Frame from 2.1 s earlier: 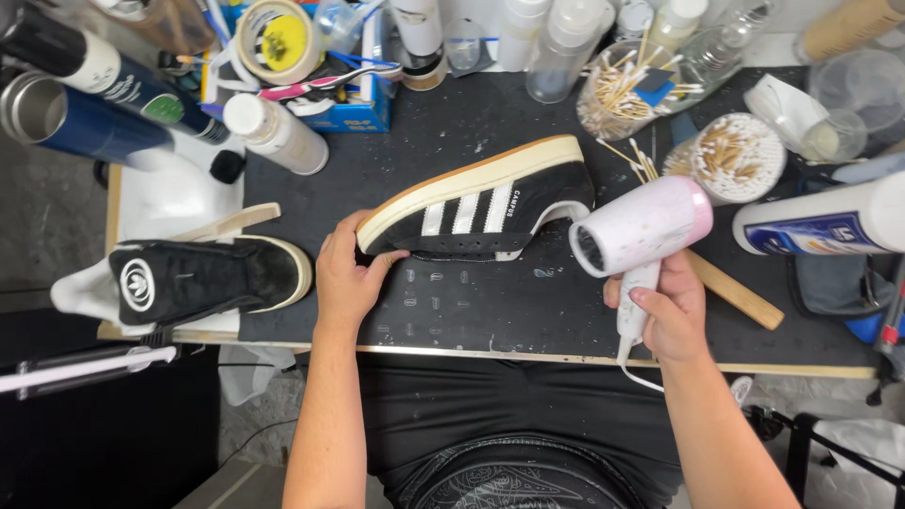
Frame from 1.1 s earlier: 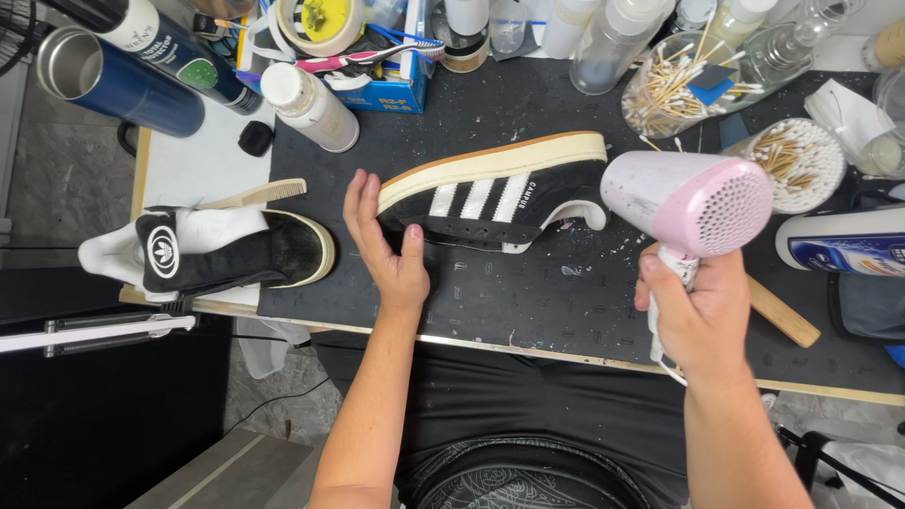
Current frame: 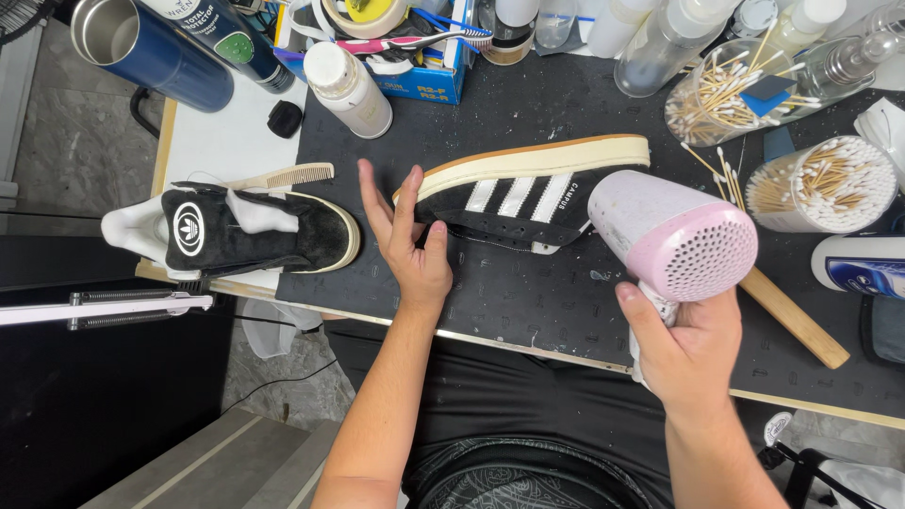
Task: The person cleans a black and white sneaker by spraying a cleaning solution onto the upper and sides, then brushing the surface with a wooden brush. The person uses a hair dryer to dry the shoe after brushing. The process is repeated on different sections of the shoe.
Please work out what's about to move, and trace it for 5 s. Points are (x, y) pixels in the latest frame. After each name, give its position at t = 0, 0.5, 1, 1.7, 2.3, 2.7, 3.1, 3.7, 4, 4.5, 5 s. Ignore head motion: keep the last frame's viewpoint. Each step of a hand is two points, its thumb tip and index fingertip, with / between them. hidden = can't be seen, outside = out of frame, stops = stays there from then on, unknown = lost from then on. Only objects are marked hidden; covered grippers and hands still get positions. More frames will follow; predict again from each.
black sneaker with white stripes: (526, 194) (525, 195) (528, 191) (528, 193) (527, 192) (528, 191) (529, 195) (520, 195) (520, 195) (507, 207) (524, 201)
pink and white hair dryer: (670, 243) (665, 273) (601, 262) (638, 249) (465, 282) (689, 228) (669, 222) (687, 236) (671, 249) (778, 265) (720, 249)
left hand: (439, 217)/(418, 170) (442, 217)/(411, 170) (453, 224)/(412, 170) (451, 221)/(417, 171) (461, 217)/(413, 172) (451, 229)/(413, 174) (445, 222)/(415, 172) (421, 244)/(390, 227) (539, 250)/(551, 248) (508, 225)/(509, 214) (516, 231)/(503, 212)
right hand: (629, 290)/(667, 244) (627, 313)/(658, 266) (585, 308)/(577, 302) (617, 292)/(610, 279) (475, 329)/(492, 290) (641, 270)/(658, 249) (627, 265)/(648, 246) (637, 276)/(645, 260) (642, 293)/(641, 269) (726, 310)/(713, 288) (704, 288)/(681, 266)

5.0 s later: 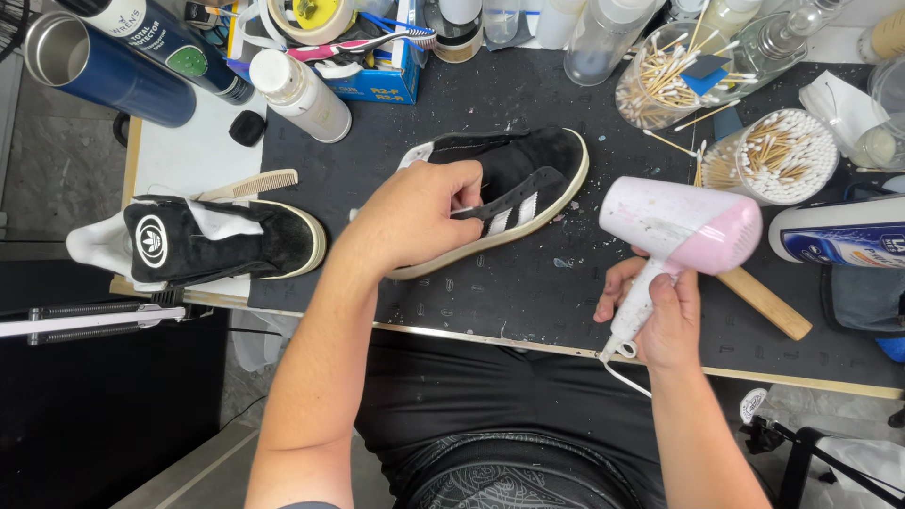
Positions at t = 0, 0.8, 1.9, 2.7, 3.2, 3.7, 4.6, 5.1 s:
black sneaker with white stripes: (481, 198) (474, 189) (481, 174) (484, 160) (479, 170) stops
pink and white hair dryer: (676, 235) (647, 218) (568, 282) (596, 236) (628, 194) (592, 196) (616, 188) (610, 190)
left hand: (475, 228)/(460, 210) (476, 244)/(467, 224) (484, 216)/(483, 198) (471, 240)/(449, 177) (463, 223)/(449, 175) (468, 221)/(458, 170) (420, 298)/(366, 225) unknown
right hand: (663, 274)/(642, 253) (628, 263)/(614, 249) (541, 327)/(539, 310) (585, 276)/(570, 257) (604, 232)/(588, 222) (586, 238)/(566, 224) (608, 230)/(589, 217) (603, 230)/(581, 215)

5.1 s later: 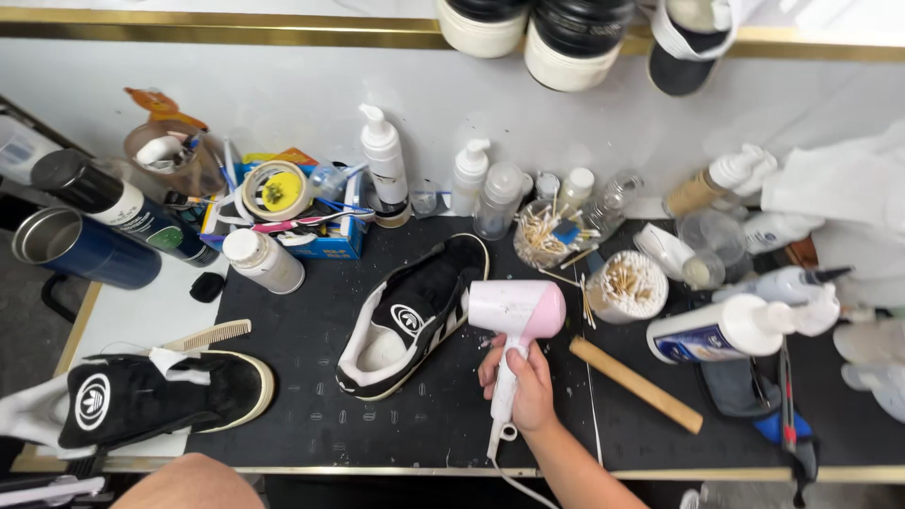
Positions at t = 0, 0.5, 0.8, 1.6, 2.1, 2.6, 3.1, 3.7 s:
black sneaker with white stripes: (414, 314) (414, 314) (414, 314) (427, 307) stops
pink and white hair dryer: (516, 317) (531, 314) (537, 320) (513, 322) (511, 315) (533, 308) (517, 312) (509, 329)
right hand: (516, 348)/(499, 338) (525, 350)/(509, 340) (529, 354)/(515, 343) (511, 360)/(501, 345) (507, 362)/(500, 334) (508, 354)/(509, 325) (516, 359)/(503, 334) (511, 374)/(498, 351)

